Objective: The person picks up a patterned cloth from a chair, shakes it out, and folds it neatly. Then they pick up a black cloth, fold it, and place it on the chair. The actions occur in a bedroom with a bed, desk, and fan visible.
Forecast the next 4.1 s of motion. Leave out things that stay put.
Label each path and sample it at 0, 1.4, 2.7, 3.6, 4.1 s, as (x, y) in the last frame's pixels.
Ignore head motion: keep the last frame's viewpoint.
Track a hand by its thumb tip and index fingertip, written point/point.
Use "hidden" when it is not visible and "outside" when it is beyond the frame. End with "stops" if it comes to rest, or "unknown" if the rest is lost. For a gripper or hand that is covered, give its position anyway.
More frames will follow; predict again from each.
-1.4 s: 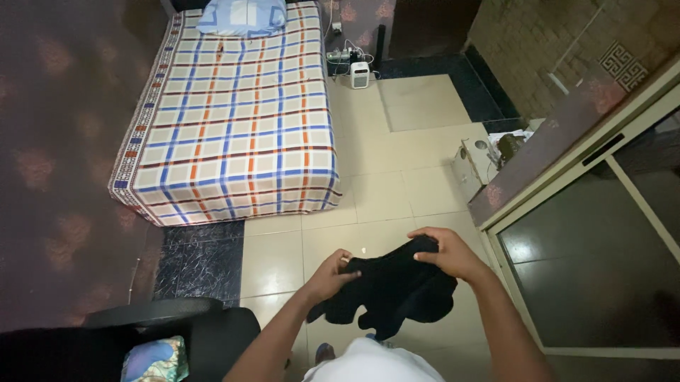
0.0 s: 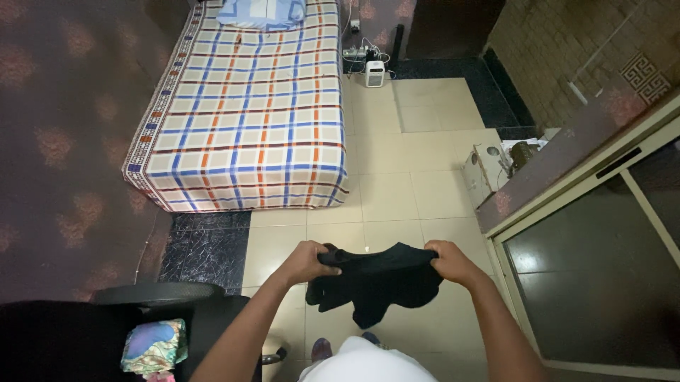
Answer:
black cloth: (375, 279) (361, 248) (374, 287) (360, 277) (362, 269)
left hand: (337, 273)/(330, 269) (334, 226)/(334, 250) (360, 264)/(351, 258) (376, 237)/(375, 244) (360, 220)/(362, 220)
right hand: (436, 265)/(426, 261) (389, 228)/(389, 234) (382, 267)/(370, 255) (379, 253)/(375, 259) (366, 281)/(367, 268)

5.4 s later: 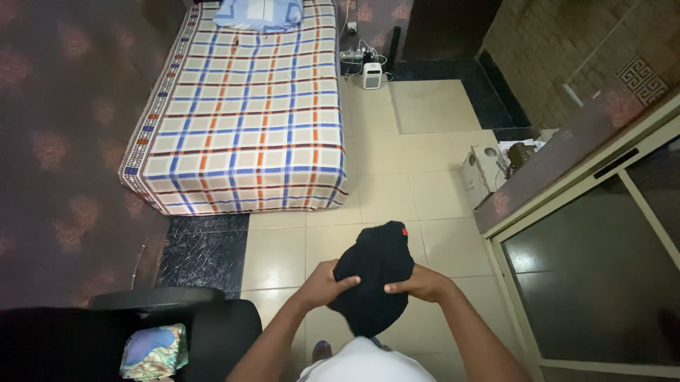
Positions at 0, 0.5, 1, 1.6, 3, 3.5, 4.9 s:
black cloth: (373, 275) (358, 286) (366, 266) (371, 289) (362, 270) (371, 276) (366, 248)
left hand: (360, 282)/(354, 273) (347, 263)/(328, 243) (346, 281)/(349, 258) (349, 302)/(346, 257) (345, 283)/(345, 249) (339, 253)/(336, 242) (352, 261)/(347, 263)
right hand: (386, 291)/(381, 261) (378, 270)/(394, 246) (391, 280)/(384, 268) (383, 259)/(382, 254) (382, 283)/(379, 248) (393, 256)/(397, 249) (385, 255)/(375, 249)

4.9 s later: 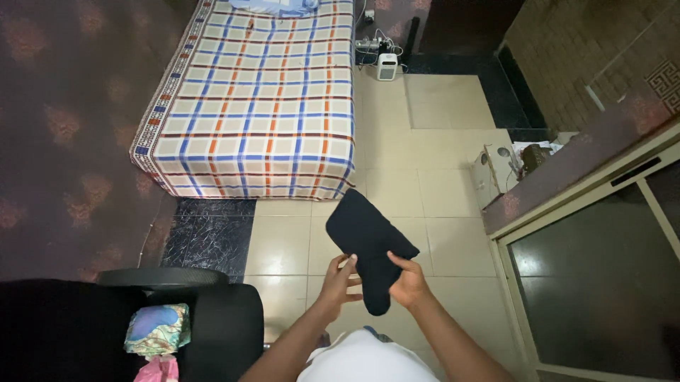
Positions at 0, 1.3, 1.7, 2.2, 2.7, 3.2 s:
black cloth: (370, 244) (346, 288) (328, 296) (280, 332) (253, 358) (152, 338)
left hand: (355, 256)/(350, 258) (320, 265)/(321, 254) (329, 327)/(313, 298) (297, 358)/(270, 341) (213, 363)/(211, 355) (118, 343)/(114, 341)
right hand: (389, 253)/(379, 245) (346, 263)/(352, 264) (324, 271)/(327, 259) (277, 317)/(284, 309) (260, 353)/(240, 325) (177, 327)/(189, 313)

